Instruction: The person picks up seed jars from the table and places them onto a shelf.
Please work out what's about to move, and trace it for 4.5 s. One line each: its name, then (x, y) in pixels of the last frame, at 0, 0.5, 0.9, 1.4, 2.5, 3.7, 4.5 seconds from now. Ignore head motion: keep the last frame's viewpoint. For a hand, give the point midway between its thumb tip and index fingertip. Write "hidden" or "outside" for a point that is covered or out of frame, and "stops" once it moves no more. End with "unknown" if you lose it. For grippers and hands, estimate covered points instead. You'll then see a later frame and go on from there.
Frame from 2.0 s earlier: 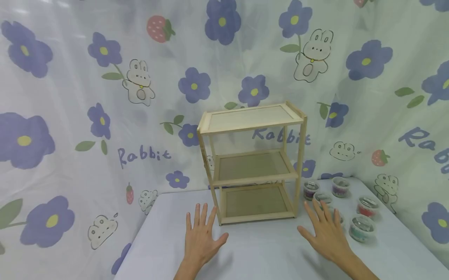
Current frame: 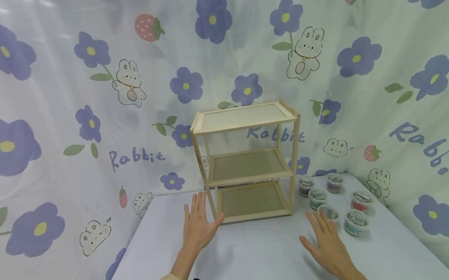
left hand: (206, 204) (207, 195) (203, 188) (199, 175) (189, 140) (196, 127) (196, 128)
right hand: (298, 225) (299, 232) (302, 236) (305, 238) (308, 237) (330, 231) (328, 221)

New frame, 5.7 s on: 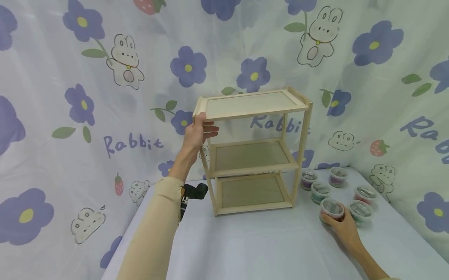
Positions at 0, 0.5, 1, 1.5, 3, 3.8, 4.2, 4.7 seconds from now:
seed jar with red label: (332, 212) (331, 215) (322, 211) (311, 198) (299, 179) (286, 151) (275, 134) (261, 117)
right hand: (326, 210) (325, 214) (316, 207) (303, 195) (289, 177) (276, 148) (265, 131) (250, 113)

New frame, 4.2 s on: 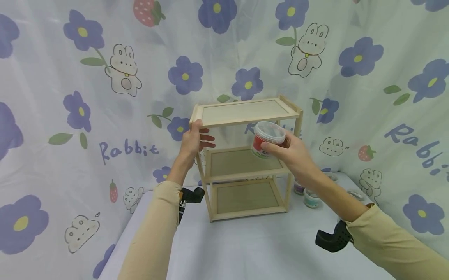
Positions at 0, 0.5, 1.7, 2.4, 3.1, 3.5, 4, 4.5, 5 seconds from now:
seed jar with red label: (268, 140) (255, 124) (222, 106) (211, 108) stops
right hand: (259, 137) (244, 120) (211, 100) (199, 103) (198, 104) (201, 104) (215, 100) (230, 103) (248, 110)

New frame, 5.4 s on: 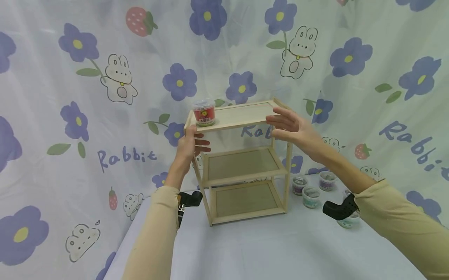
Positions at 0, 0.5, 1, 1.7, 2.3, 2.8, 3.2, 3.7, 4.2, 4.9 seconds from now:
right hand: (267, 120) (304, 133) (332, 144) (346, 160) (357, 175) (356, 182) (355, 188) (352, 192) stops

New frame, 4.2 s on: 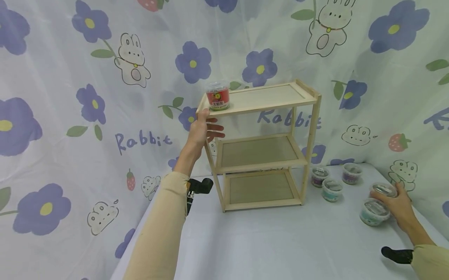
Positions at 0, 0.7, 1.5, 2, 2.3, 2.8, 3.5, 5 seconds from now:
seed jar with red label: (382, 194) (384, 193) (387, 186) (384, 176) (381, 168) (378, 150) (368, 113) (313, 70)
right hand: (383, 187) (382, 188) (388, 179) (385, 169) (384, 161) (378, 140) (364, 102) (305, 55)

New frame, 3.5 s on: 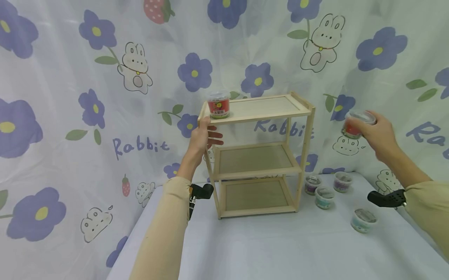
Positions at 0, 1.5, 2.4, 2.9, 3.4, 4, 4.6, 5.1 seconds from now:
seed jar with red label: (357, 124) (308, 84) (285, 93) (279, 97) stops
right hand: (354, 115) (300, 70) (274, 80) (268, 86) (269, 87) (270, 85) (273, 82) (280, 76)

